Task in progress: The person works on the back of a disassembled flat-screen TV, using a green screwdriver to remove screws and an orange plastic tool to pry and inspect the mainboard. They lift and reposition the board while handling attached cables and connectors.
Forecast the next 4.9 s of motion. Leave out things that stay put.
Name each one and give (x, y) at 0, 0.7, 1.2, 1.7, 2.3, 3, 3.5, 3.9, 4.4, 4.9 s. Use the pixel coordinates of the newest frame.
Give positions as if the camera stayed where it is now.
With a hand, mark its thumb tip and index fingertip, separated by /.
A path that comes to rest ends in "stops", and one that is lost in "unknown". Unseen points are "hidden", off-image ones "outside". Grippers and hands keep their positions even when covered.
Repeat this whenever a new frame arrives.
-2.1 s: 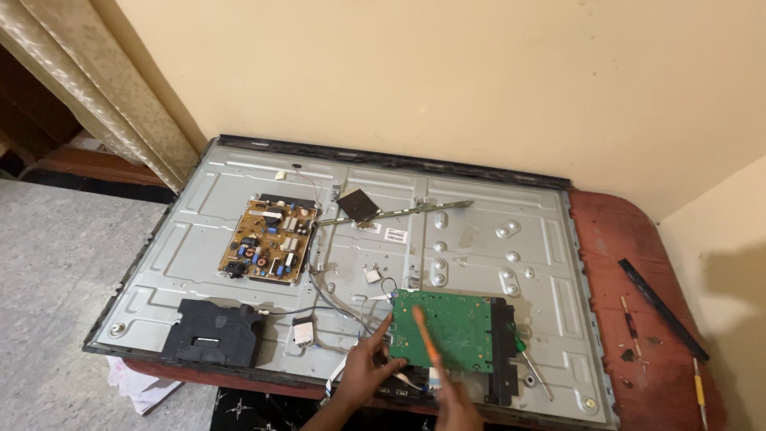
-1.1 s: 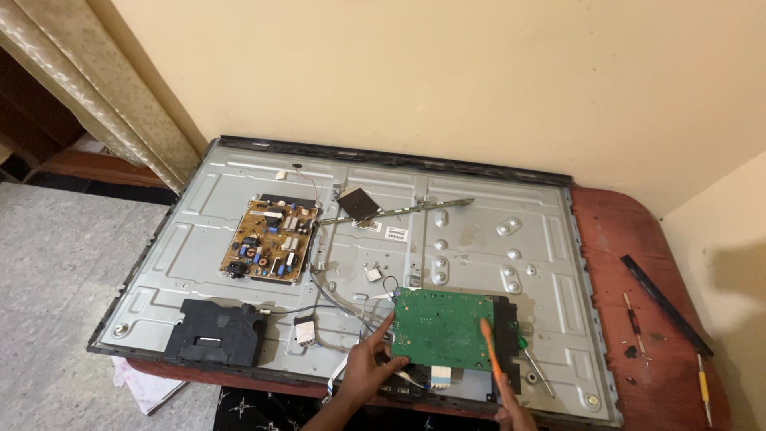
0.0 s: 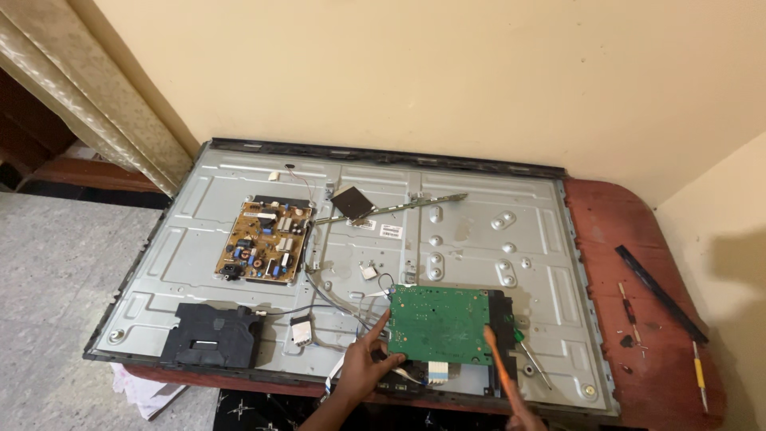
orange toothbrush: (505, 377) (503, 343) (488, 364) (558, 330) (555, 338) stops
metal spudger with dark red grip: (628, 311) (628, 311) (628, 311) (628, 311) (628, 311) (641, 296) (489, 327) (470, 333) stops
right hand: (509, 392)/(503, 355) (508, 377)/(510, 352) (483, 405)/(479, 373) (571, 359)/(576, 340) (636, 316)/(642, 319) (637, 309)/(649, 295) (498, 324)/(492, 320) (471, 329)/(469, 326) (461, 334)/(459, 325) (456, 332)/(456, 324)

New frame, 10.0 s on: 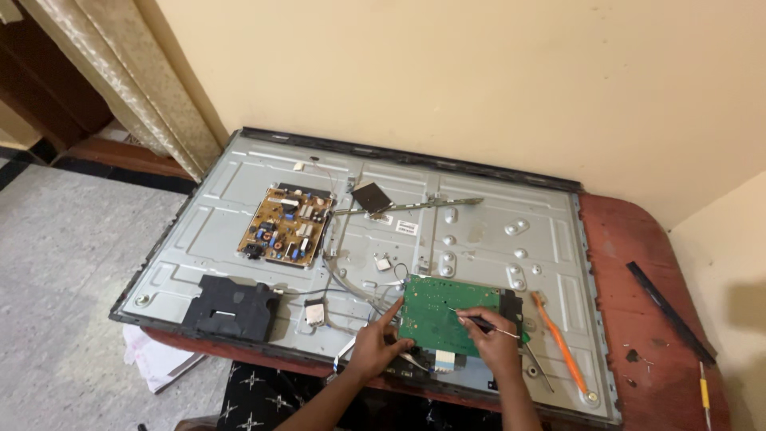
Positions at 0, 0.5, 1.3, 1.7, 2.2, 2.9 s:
metal spudger with dark red grip: (482, 323) (482, 322) (500, 320) (472, 337) (460, 333) (455, 344)
right hand: (461, 321)/(460, 316) (459, 324)/(456, 318) (489, 315)/(482, 321) (472, 345)/(472, 335) (468, 351)/(454, 321) (464, 369)/(453, 330)

